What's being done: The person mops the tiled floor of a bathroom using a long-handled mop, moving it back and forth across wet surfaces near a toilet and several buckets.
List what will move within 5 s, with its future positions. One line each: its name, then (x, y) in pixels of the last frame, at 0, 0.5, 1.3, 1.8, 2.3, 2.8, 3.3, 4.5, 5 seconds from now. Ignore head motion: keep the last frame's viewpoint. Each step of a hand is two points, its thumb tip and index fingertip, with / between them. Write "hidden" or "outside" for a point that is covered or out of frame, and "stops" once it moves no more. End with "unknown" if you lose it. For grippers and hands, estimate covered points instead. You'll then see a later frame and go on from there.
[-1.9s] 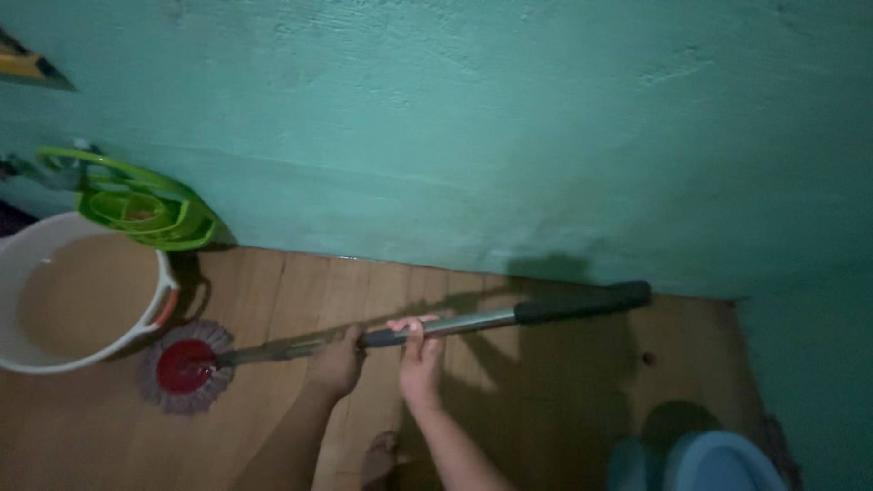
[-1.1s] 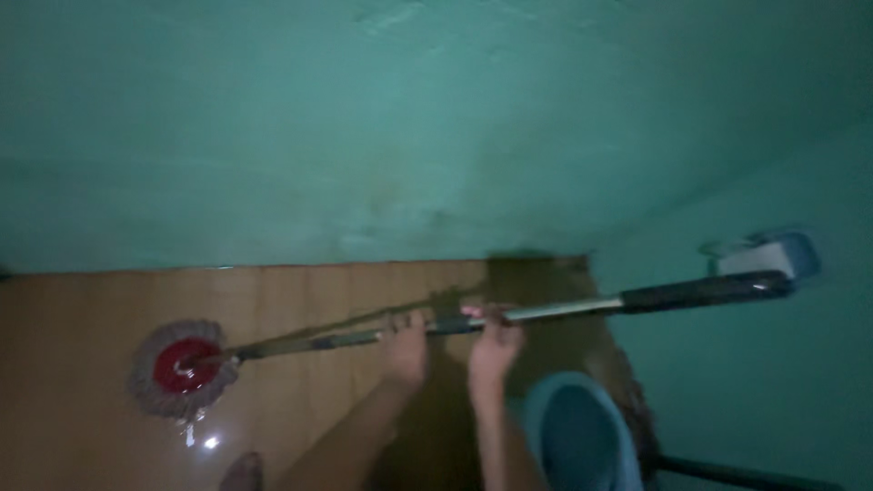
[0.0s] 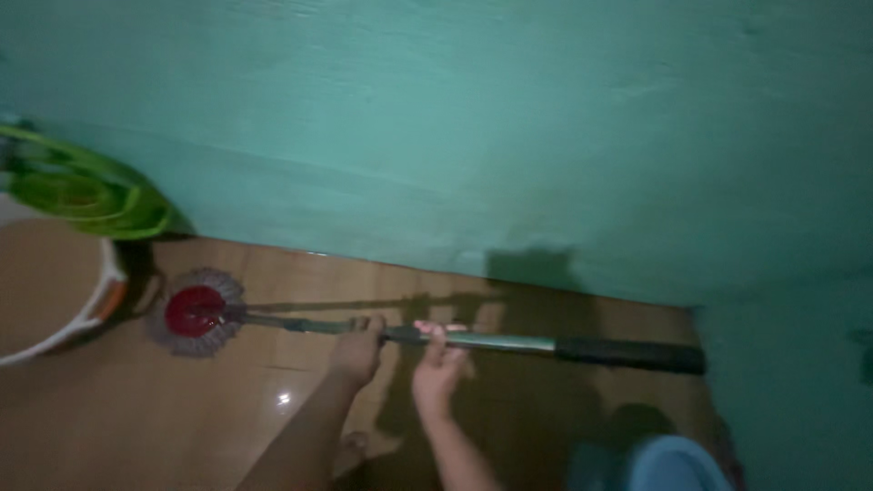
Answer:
long-handled spin mop with red and grey head: (402, 334) (385, 340) (649, 391) (551, 364) (341, 374) (362, 374) (601, 380) (390, 328) (472, 335)
left hand: (379, 340)/(380, 327) (371, 349)/(363, 330) (596, 393)/(596, 382) (516, 362)/(516, 366) (323, 388)/(320, 377) (334, 385)/(339, 365) (554, 383)/(561, 364) (391, 336)/(390, 314) (489, 334)/(479, 318)
right hand: (435, 329)/(431, 333) (415, 334)/(414, 337) (707, 383)/(697, 381) (595, 348)/(587, 354) (369, 356)/(372, 356) (391, 357)/(400, 350) (658, 374)/(657, 377) (395, 324)/(396, 325) (484, 337)/(480, 337)

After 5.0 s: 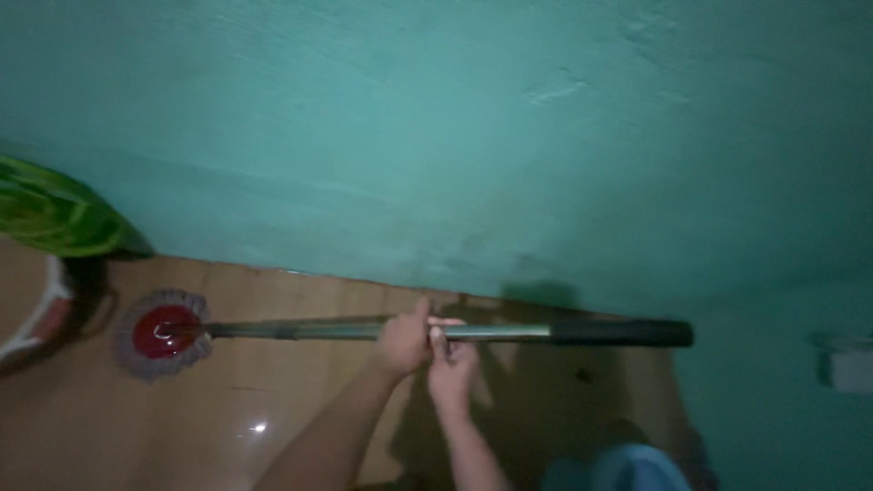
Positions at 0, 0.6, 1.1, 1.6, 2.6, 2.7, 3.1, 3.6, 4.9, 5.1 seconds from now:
long-handled spin mop with red and grey head: (420, 331) (591, 352) (435, 356) (333, 345) (586, 372) (575, 371) (439, 355) (287, 386) (535, 377) (455, 371)
left hand: (437, 330)/(426, 315) (604, 351)/(596, 331) (463, 353)/(448, 342) (348, 350)/(344, 338) (614, 380)/(617, 364) (599, 375)/(604, 359) (450, 355)/(457, 343) (309, 383)/(305, 375) (552, 378)/(557, 364) (466, 371)/(465, 367)
right hand: (431, 333)/(428, 333) (621, 343)/(614, 341) (456, 345)/(456, 347) (351, 334)/(349, 337) (625, 357)/(624, 358) (612, 354)/(612, 356) (468, 336)/(464, 340) (314, 364)/(316, 361) (570, 358)/(563, 361) (486, 348)/(482, 352)

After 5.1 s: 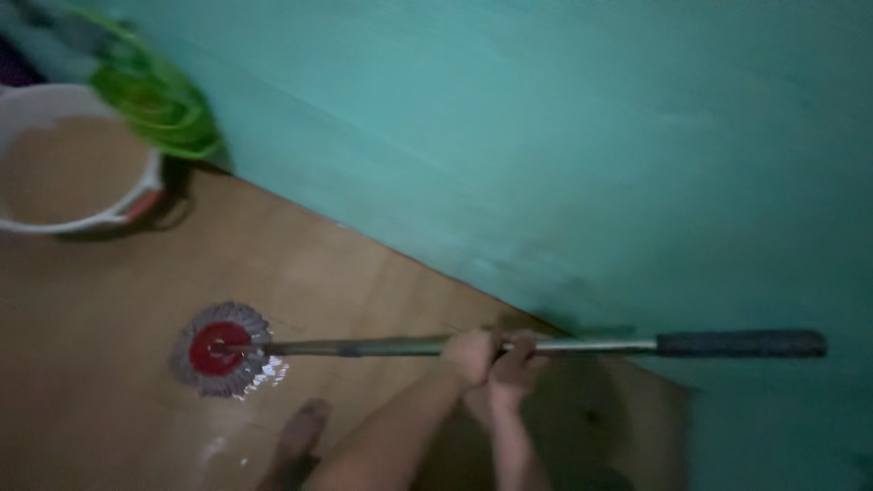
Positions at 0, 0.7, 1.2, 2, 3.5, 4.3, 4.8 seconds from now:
long-handled spin mop with red and grey head: (488, 346) (295, 312) (477, 335) (559, 355) (558, 367) (515, 339) (315, 308)
left hand: (499, 350)/(498, 346) (277, 331)/(275, 311) (460, 352)/(459, 331) (531, 351)/(535, 344) (538, 371)/(532, 355) (489, 340)/(495, 331) (298, 317)/(302, 301)
right hand: (526, 335)/(521, 337) (324, 301)/(329, 297) (518, 330)/(509, 329) (605, 357)/(595, 359) (605, 367)/(590, 366) (562, 331)/(539, 331) (335, 300)/(330, 299)

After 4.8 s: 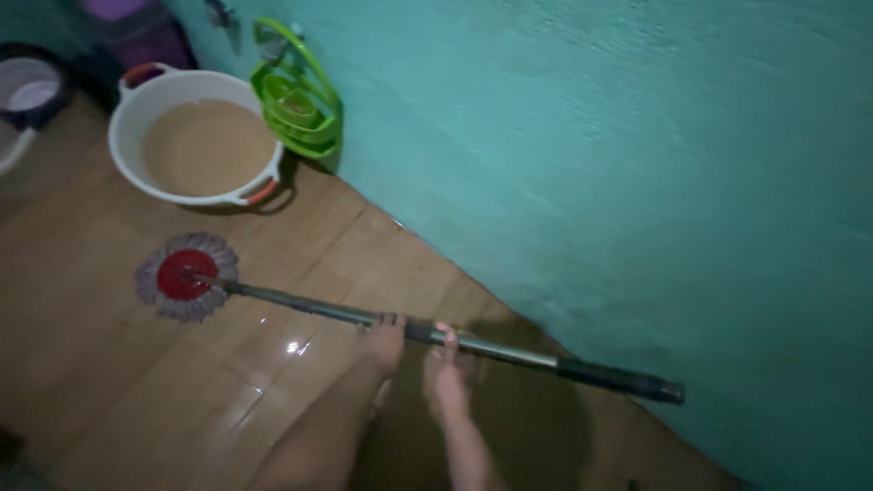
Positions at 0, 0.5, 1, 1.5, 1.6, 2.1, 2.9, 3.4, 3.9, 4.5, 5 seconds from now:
long-handled spin mop with red and grey head: (420, 331) (486, 358) (665, 477) (591, 420) (543, 393) (380, 340) (689, 464) outside (578, 397) (397, 339) (517, 294)
left hand: (398, 335)/(403, 318) (463, 357)/(460, 340) (632, 468)/(628, 454) (560, 430)/(568, 407) (522, 395)/(523, 383) (363, 353)/(358, 328) (663, 465)/(658, 444) outside (553, 388)/(552, 379) (409, 351)/(402, 324) (519, 301)/(516, 286)
right hand: (451, 333)/(440, 328) (519, 363)/(506, 355) outside/(717, 488) (637, 425)/(622, 425) (590, 397)/(579, 397) (404, 345)/(411, 338) (753, 482)/(741, 488) outside (612, 408)/(602, 407) (417, 338)/(418, 323) (553, 281)/(547, 277)

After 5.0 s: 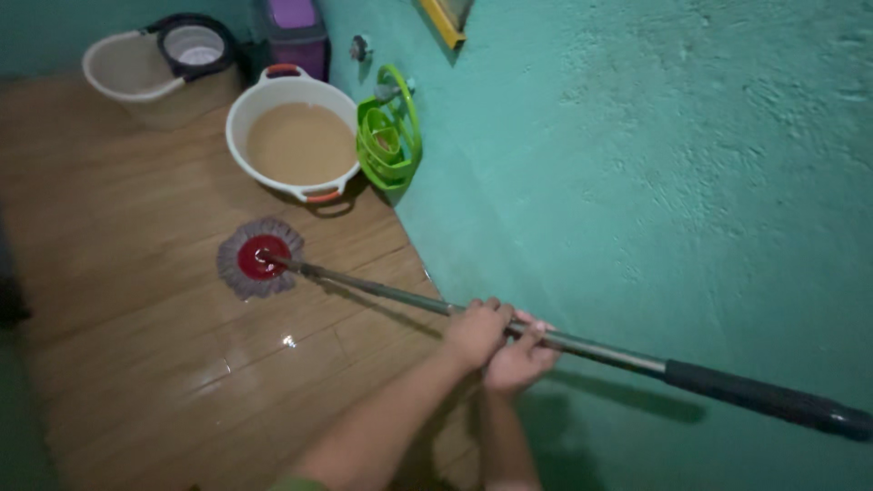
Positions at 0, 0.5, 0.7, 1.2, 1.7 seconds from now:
long-handled spin mop with red and grey head: (502, 325) (420, 294) (342, 256) (220, 174) (318, 227)
left hand: (500, 333)/(504, 320) (433, 305)/(430, 294) (351, 270)/(353, 258) (229, 186)/(225, 166) (319, 234)/(318, 223)
right hand: (538, 325)/(534, 322) (442, 290)/(443, 290) (354, 255)/(358, 248) (232, 178)/(243, 170) (337, 223)/(344, 221)

